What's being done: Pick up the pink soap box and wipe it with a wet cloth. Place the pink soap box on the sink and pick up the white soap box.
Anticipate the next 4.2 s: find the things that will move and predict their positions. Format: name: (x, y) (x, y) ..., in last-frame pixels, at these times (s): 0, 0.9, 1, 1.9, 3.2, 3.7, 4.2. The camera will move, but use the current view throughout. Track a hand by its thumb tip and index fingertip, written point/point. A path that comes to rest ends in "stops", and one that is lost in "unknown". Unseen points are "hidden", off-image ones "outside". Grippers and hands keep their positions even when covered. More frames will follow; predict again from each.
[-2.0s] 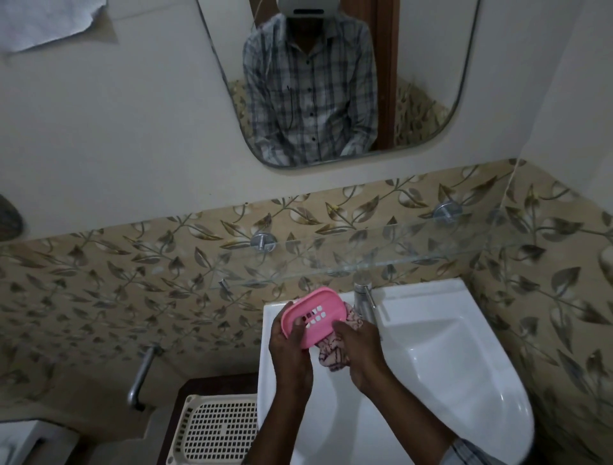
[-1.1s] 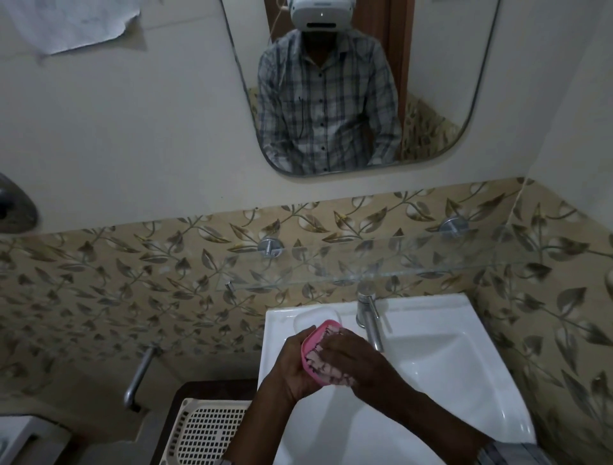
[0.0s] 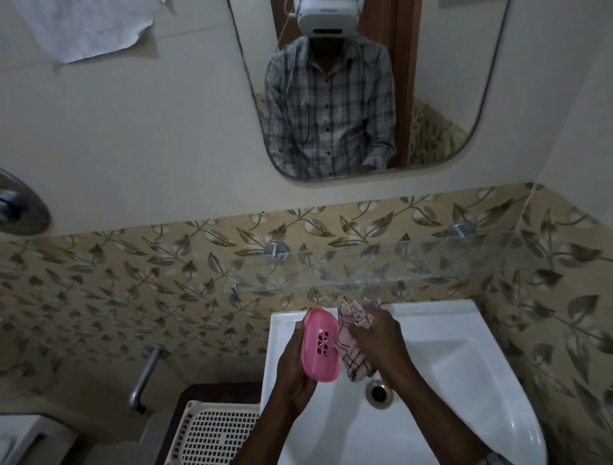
pink soap box: (321, 345) (315, 350) (317, 345) (318, 335) (318, 343) (386, 315) (424, 321)
checked cloth: (353, 338) (350, 387) (355, 333) (319, 358) (333, 332) (310, 338) (308, 344)
left hand: (309, 324)/(323, 327) (309, 342)/(314, 334) (316, 341)/(317, 330) (300, 328)/(330, 336) (313, 321)/(333, 324) (308, 342)/(307, 330) (305, 347)/(300, 331)
right hand: (355, 322)/(347, 327) (353, 353)/(346, 359) (364, 329)/(353, 322) (341, 374)/(317, 350) (317, 347)/(323, 328) (419, 327)/(416, 315) (453, 313)/(451, 316)

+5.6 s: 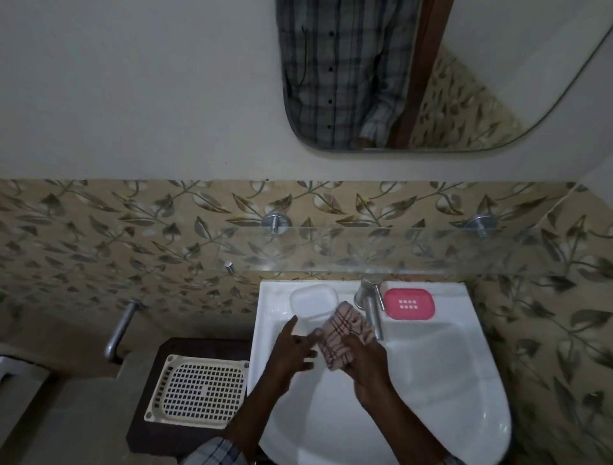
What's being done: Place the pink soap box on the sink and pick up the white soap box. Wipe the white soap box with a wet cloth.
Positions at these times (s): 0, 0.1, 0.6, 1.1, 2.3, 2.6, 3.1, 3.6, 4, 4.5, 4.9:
white soap box with floral label: (313, 301) (313, 301) (318, 303) (327, 331) (342, 349) (337, 345) (324, 329) (320, 344) (310, 333) (328, 331) (339, 329)
checked cloth: (343, 335) (349, 338) (374, 374) (374, 363) (392, 350) (384, 349) (380, 330) (342, 376) (321, 368) (347, 366) (368, 334)
left hand: (323, 335)/(303, 317) (308, 328)/(283, 305) (317, 326)/(296, 290) (328, 360)/(307, 310) (322, 366)/(363, 337) (323, 365)/(356, 327) (328, 318)/(332, 310) (321, 312)/(339, 334) (317, 304)/(330, 326) (323, 301)/(347, 313) (338, 326)/(337, 292)
right hand: (342, 343)/(344, 331) (352, 346)/(353, 337) (380, 379)/(376, 365) (381, 368)/(380, 355) (386, 350)/(385, 341) (387, 355)/(385, 338) (374, 335)/(380, 311) (349, 367)/(332, 368) (332, 375)/(318, 373) (336, 357)/(329, 345) (346, 331)/(346, 312)

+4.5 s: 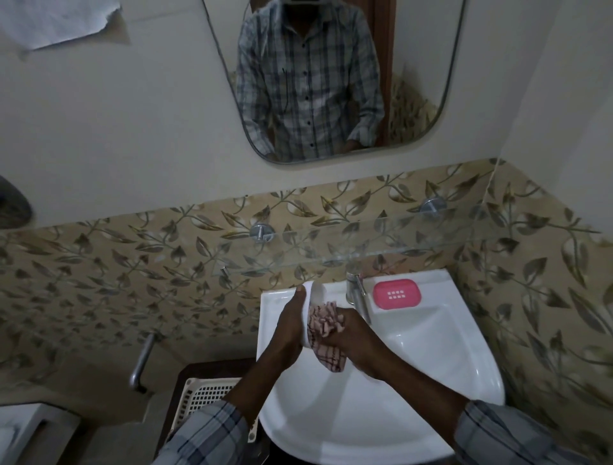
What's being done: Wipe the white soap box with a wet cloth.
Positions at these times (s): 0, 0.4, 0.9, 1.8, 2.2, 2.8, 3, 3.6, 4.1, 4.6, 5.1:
white soap box with floral label: (312, 313) (319, 306) (311, 295) (311, 308) (313, 314) (304, 323) (306, 309) (315, 315) (320, 323) (310, 309) (314, 299)
checked cloth: (328, 336) (341, 305) (338, 306) (333, 311) (340, 289) (319, 317) (319, 310) (362, 297) (322, 297) (331, 298) (334, 282)
left hand: (302, 284)/(326, 294) (312, 298)/(313, 276) (311, 283)/(323, 282) (308, 283)/(336, 293) (306, 298)/(331, 300) (307, 305)/(331, 302) (303, 298)/(322, 300) (309, 314)/(320, 295) (323, 301)/(325, 312) (307, 297)/(314, 299) (313, 296)/(299, 275)
right hand: (318, 329)/(310, 319) (321, 303)/(322, 290) (321, 296)/(318, 289) (318, 317)/(316, 300) (333, 302)/(341, 269) (339, 332)/(316, 315) (321, 329)/(317, 321) (362, 290)/(359, 282) (334, 306)/(329, 272) (326, 309)/(326, 294) (340, 292)/(338, 278)

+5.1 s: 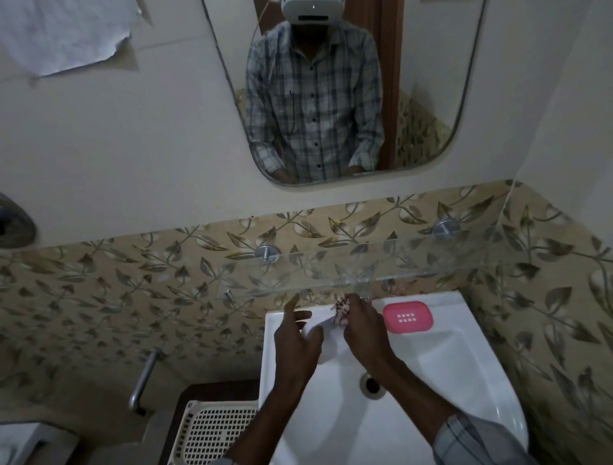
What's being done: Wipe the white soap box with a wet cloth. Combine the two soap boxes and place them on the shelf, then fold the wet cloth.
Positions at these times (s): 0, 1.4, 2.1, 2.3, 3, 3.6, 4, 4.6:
pink soap box: (407, 317) (407, 317) (407, 317) (407, 317) (407, 317) (407, 317) (407, 319) (364, 352)
white soap box with floral label: (322, 328) hidden (295, 339) (289, 367) (297, 352) (320, 354) (324, 356) (348, 354)
checked cloth: (343, 309) (323, 327) (356, 358) (362, 381) (319, 317) (321, 323) stops
left hand: (320, 325)/(306, 302) (311, 313)/(331, 311) (280, 322)/(302, 324) (286, 356)/(299, 351) (293, 342)/(301, 333) (324, 335)/(325, 337) (319, 337)/(322, 340) (345, 342)/(345, 333)
right hand: (349, 320)/(346, 304) (316, 345)/(321, 309) (356, 349)/(341, 350) (357, 370)/(350, 371) (322, 314)/(315, 319) (382, 327)/(380, 331) (406, 332)/(414, 331) (361, 347)/(367, 342)

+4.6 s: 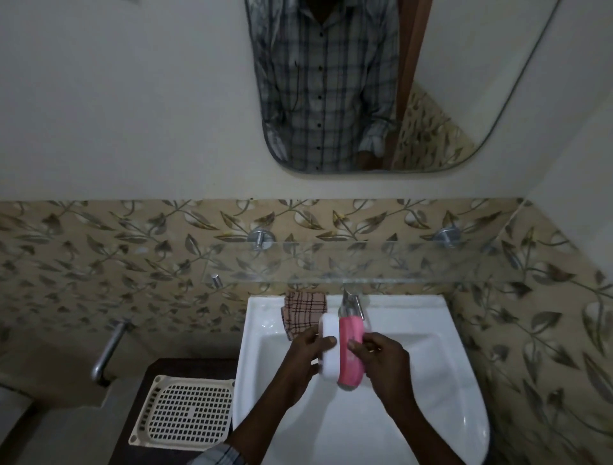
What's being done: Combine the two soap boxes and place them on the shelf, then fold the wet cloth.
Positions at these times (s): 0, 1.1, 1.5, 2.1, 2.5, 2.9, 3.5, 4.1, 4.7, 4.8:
pink soap box: (351, 351) (332, 337) (330, 334) (345, 295) (354, 261) stops
white soap box with floral label: (329, 346) (321, 342) (318, 339) (345, 291) (355, 242) stops
checked cloth: (304, 313) (304, 313) (304, 313) (304, 313) (304, 313) (304, 313) (304, 312) (288, 319) (295, 323) (295, 322)
left hand: (335, 341)/(334, 330) (328, 336)/(335, 330) (327, 328)/(320, 310) (328, 295)/(320, 285) (337, 243)/(333, 263) (327, 236)/(326, 262) (273, 340)/(288, 359) (280, 312)/(307, 325) (268, 301)/(314, 309) (271, 300)/(317, 309)
right hand: (350, 347)/(356, 342) (332, 338)/(328, 327) (318, 348)/(325, 330) (368, 292)/(369, 282) (381, 236)/(381, 247) (388, 236)/(388, 252) (297, 358)/(297, 335) (296, 329)/(285, 315) (287, 356)/(290, 315) (292, 353)/(292, 318)

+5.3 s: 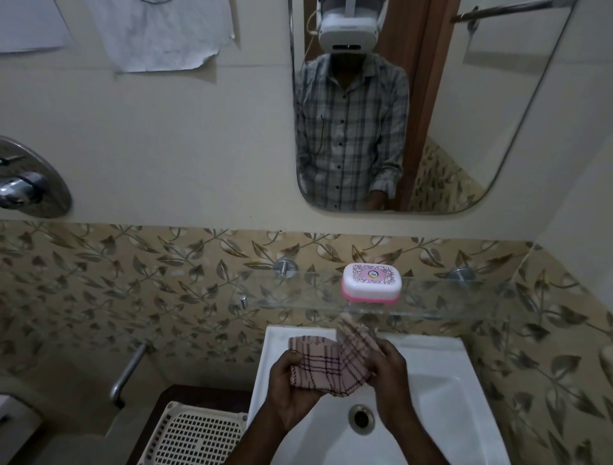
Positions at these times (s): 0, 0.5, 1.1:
checked cloth: (333, 361) (343, 372) (333, 377)
left hand: (308, 355)/(330, 346) (305, 362)/(309, 358) (289, 348)/(291, 368)
right hand: (365, 354)/(357, 346) (381, 373)/(378, 359) (373, 354)/(368, 371)

